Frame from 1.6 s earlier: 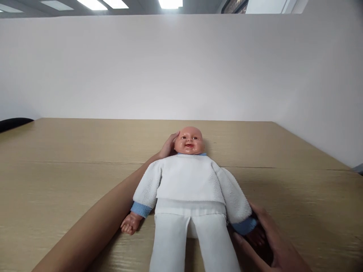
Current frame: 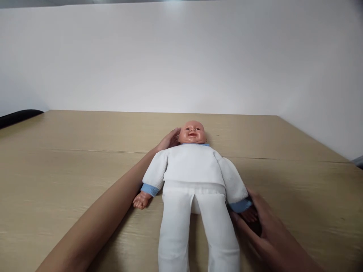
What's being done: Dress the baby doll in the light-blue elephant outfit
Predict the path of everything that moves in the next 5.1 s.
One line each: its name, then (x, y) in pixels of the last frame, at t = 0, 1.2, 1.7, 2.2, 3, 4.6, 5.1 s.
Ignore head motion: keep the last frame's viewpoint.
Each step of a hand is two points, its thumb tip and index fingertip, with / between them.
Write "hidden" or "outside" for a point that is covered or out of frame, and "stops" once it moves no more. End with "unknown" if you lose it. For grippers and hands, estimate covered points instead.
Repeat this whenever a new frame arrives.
light-blue elephant overalls: hidden hidden outside hidden hidden (242, 230) (240, 232)
left hand: (179, 128)/(187, 130) outside outside unknown

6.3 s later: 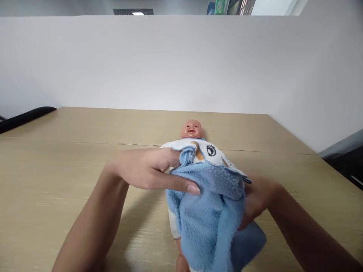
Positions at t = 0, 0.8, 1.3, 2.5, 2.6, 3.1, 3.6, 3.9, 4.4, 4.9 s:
light-blue elephant overalls: (211, 202) (216, 195) (210, 219) (193, 200) (195, 208) (188, 231) (187, 227) (188, 215) (195, 210) (200, 219)
left hand: (192, 205)/(204, 195) (178, 232)/(199, 204) (196, 234)/(199, 226) (180, 202)/(182, 195) (182, 209)/(183, 196) (172, 236)/(173, 229) (176, 230)/(175, 212) (172, 214)/(172, 199) (173, 214)/(174, 196) (198, 203)/(199, 183)

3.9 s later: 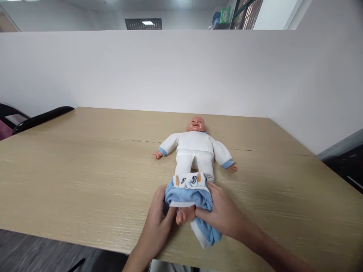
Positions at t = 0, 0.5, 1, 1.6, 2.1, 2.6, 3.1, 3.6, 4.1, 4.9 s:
light-blue elephant overalls: (192, 199) (198, 195) (203, 202) (212, 203) (213, 203) (214, 200) (215, 202) (210, 190) stops
left hand: (178, 197)/(178, 187) (180, 197)/(180, 184) (201, 187)/(202, 173) (211, 191)/(213, 179) (217, 193)/(215, 193) (204, 210)/(212, 207) (204, 214)/(210, 207) (204, 201)/(216, 193) (208, 195)/(219, 185) (206, 191)/(211, 188)
right hand: (197, 207)/(192, 197) (210, 191)/(205, 174) (214, 198)/(209, 193) (222, 186)/(217, 189) (231, 194)/(214, 185) (231, 189)/(220, 187) (248, 232)/(213, 201) (231, 184)/(219, 180) (231, 178)/(223, 180) (223, 188)/(216, 178)

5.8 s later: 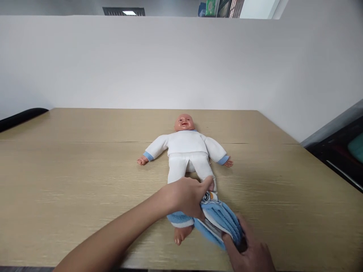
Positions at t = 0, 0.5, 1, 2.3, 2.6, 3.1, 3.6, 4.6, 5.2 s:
light-blue elephant overalls: (211, 219) (210, 216) (210, 210) (197, 189) (190, 191) (186, 179) (186, 184) (188, 180) (191, 185)
left hand: (205, 223)/(211, 186) (210, 220)/(215, 188) (205, 220)/(211, 187) (176, 173)/(178, 172) (169, 167)/(173, 165) (171, 149)/(171, 153) (167, 152)/(171, 156) (166, 159)/(165, 161) (166, 156)/(168, 157)
right hand: (223, 229)/(228, 216) (230, 224)/(226, 215) (217, 220)/(225, 201) (210, 165)/(207, 166) (209, 166)/(207, 171) (203, 153)/(205, 155) (206, 155)/(202, 153) (212, 161)/(204, 155) (213, 160)/(212, 161)

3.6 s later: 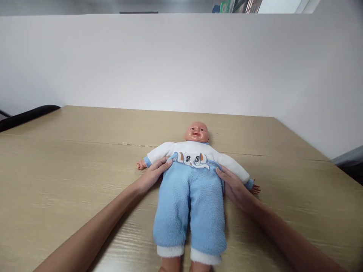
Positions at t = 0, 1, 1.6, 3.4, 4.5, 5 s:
left hand: (172, 161)/(176, 164) (170, 168)/(169, 170) (171, 165)/(173, 166) (169, 156)/(171, 160) (165, 163)/(166, 162) (157, 157)/(159, 156)
right hand: (217, 167)/(211, 164) (224, 176)/(213, 167) (225, 174)/(223, 176) (221, 154)/(222, 161) (171, 143)/(165, 137) (173, 149)/(169, 146)

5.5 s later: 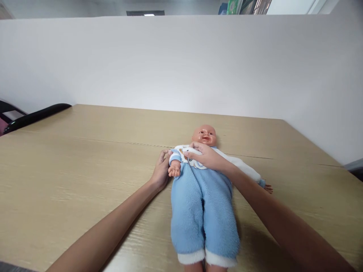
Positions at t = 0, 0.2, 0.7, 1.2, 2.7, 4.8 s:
left hand: (172, 151)/(171, 154) (175, 150)/(175, 152) (184, 149)/(182, 147) unknown
right hand: (184, 153)/(188, 156) (188, 152)/(193, 153) (194, 150)/(198, 151) (197, 147)/(201, 149) (233, 162)/(237, 150) unknown

